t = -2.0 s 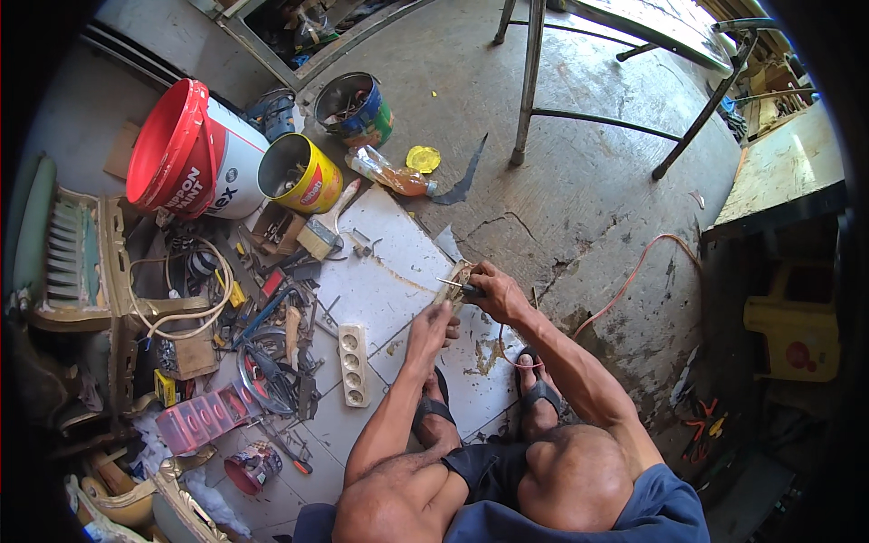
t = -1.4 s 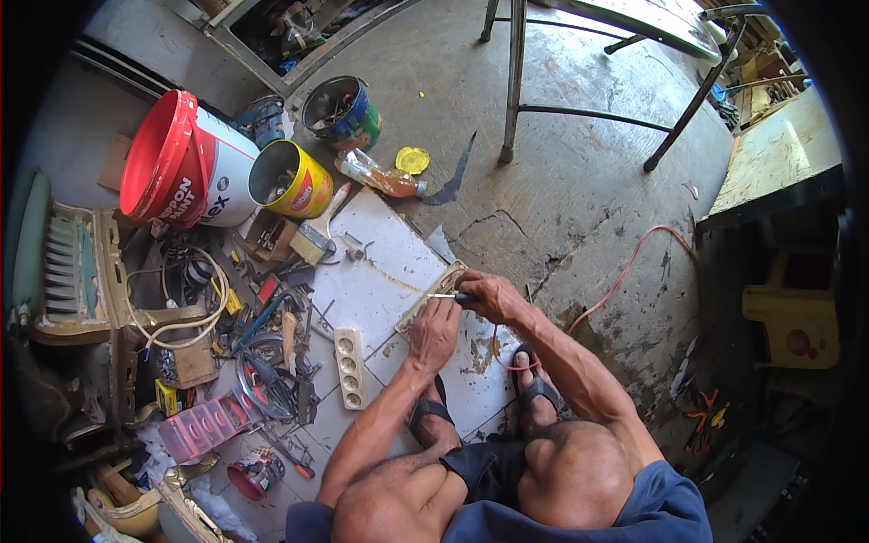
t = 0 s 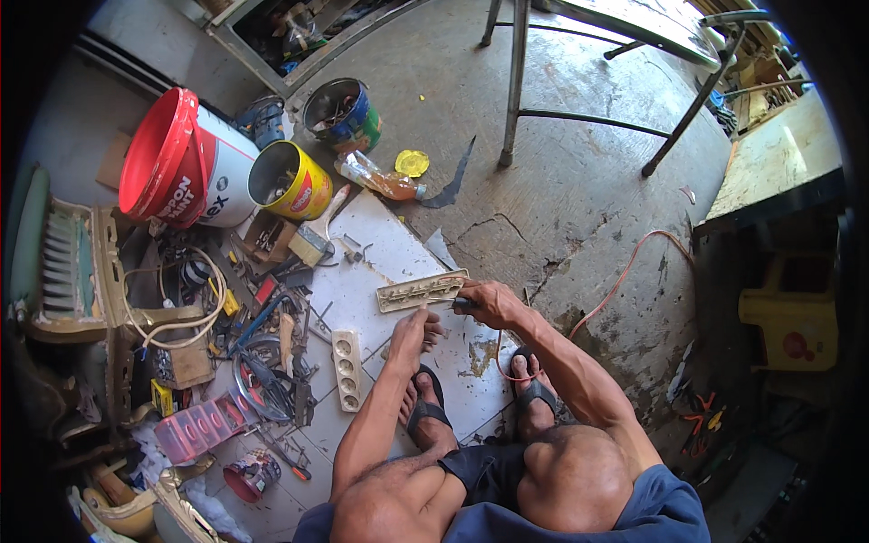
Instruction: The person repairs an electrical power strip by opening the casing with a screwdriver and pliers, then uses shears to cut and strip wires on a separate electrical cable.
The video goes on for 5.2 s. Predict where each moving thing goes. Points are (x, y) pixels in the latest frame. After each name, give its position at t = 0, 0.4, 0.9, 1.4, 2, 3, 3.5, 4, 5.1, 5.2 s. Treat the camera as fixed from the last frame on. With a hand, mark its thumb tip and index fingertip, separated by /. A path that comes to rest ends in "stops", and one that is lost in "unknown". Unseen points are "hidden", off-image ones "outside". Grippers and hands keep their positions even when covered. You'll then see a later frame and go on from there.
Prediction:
dark-handled screwdriver: (458, 303) (457, 303) (457, 302) (455, 302) (455, 305) (458, 308) (454, 306) (451, 308) (442, 311) (443, 311)
left hand: (425, 303)/(435, 316) (443, 309)/(444, 314) (445, 300)/(448, 299) (443, 299)/(445, 297) (440, 302)/(441, 302) (453, 308)/(455, 310) (461, 313)/(463, 314) (461, 311)/(462, 313) (455, 308)/(454, 313) (456, 308)/(455, 314)

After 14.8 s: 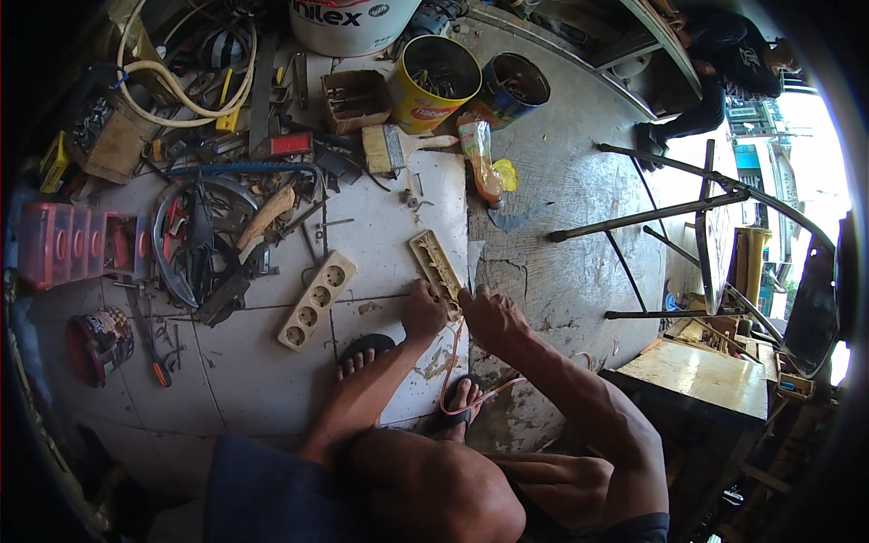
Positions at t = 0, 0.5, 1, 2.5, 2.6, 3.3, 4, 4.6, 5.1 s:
dark-handled screwdriver: (459, 304) (453, 302) (464, 303) hidden hidden hidden (444, 315) (446, 317) (451, 312)
left hand: (441, 296)/(431, 293) (438, 295)/(427, 291) (444, 295)/(434, 293) (444, 298)/(433, 295) (447, 299)/(436, 297) (441, 296)/(431, 294) (433, 283)/(418, 286) (421, 273)/(414, 284) (424, 297)/(414, 298)
right hand: (468, 310)/(472, 308) (461, 314)/(461, 305) (471, 319)/(474, 309) (457, 320)/(459, 310) (456, 323)/(459, 316) (458, 311)/(458, 298) (438, 328)/(447, 316) (439, 324)/(449, 319) (445, 321)/(453, 312)

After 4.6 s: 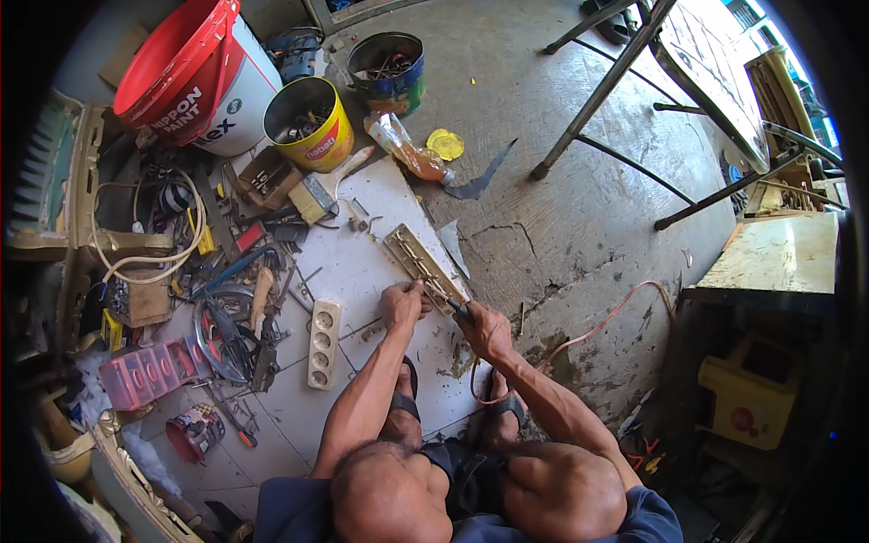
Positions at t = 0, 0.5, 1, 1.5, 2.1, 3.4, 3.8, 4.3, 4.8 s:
beige open power strip base: (425, 270) (423, 267) (422, 273) (404, 292) (401, 299) (402, 305) (403, 306) (397, 312) (369, 311)
dark-handled screwdriver: (460, 311) (464, 303) (474, 289) (457, 289) (453, 294) (447, 293) (454, 301) (455, 314) (469, 316)
left hand: (421, 279)/(422, 291) (430, 300)/(423, 305) (434, 296)/(438, 264) (432, 313)/(422, 281) (443, 308)/(438, 294) (435, 321)/(436, 300) (447, 317)/(439, 303) (443, 321)/(443, 307) (417, 300)/(415, 290)
right hand: (454, 321)/(465, 312) (460, 316)/(467, 302) (474, 304)/(478, 298) (459, 303)/(463, 290) (456, 307)/(463, 301) (442, 309)/(466, 311) (458, 317)/(466, 311) (458, 323)/(459, 316) (458, 325)/(459, 313)

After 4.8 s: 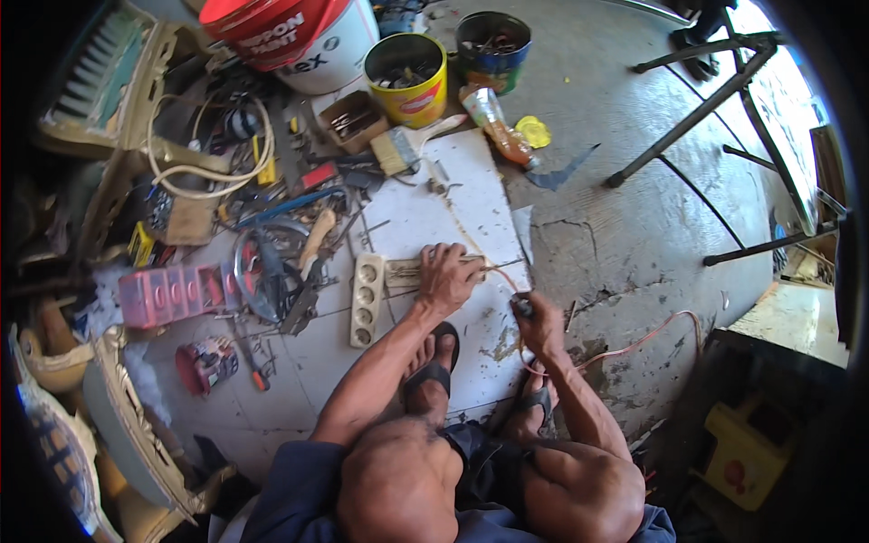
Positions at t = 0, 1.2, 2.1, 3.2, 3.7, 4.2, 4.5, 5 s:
beige open power strip base: (433, 273) (438, 276) (461, 277) (465, 288) stops
dark-handled screwdriver: (524, 304) (501, 255) (597, 364) (608, 410) stops
gray blade-shaped sheet: hidden hidden hidden hidden (654, 396) (654, 396) (646, 393) (680, 365)
orange-handled scissors: hidden hidden (622, 508) (622, 508) (622, 508) (598, 509) (588, 516) (592, 407)
left hand: (480, 275)/(480, 265) (480, 275)/(479, 264) (454, 261)/(453, 253) (365, 185)/(362, 167) (592, 334)/(588, 321) (613, 355)/(603, 341) (615, 354)/(610, 343) (615, 341)/(610, 337)
right hand: (514, 309)/(518, 298) (488, 265)/(490, 272) (573, 357)/(583, 351) (641, 482)/(648, 483) (651, 464)/(655, 463) (597, 504)/(599, 509) (592, 513)/(582, 521) (582, 394)/(572, 391)

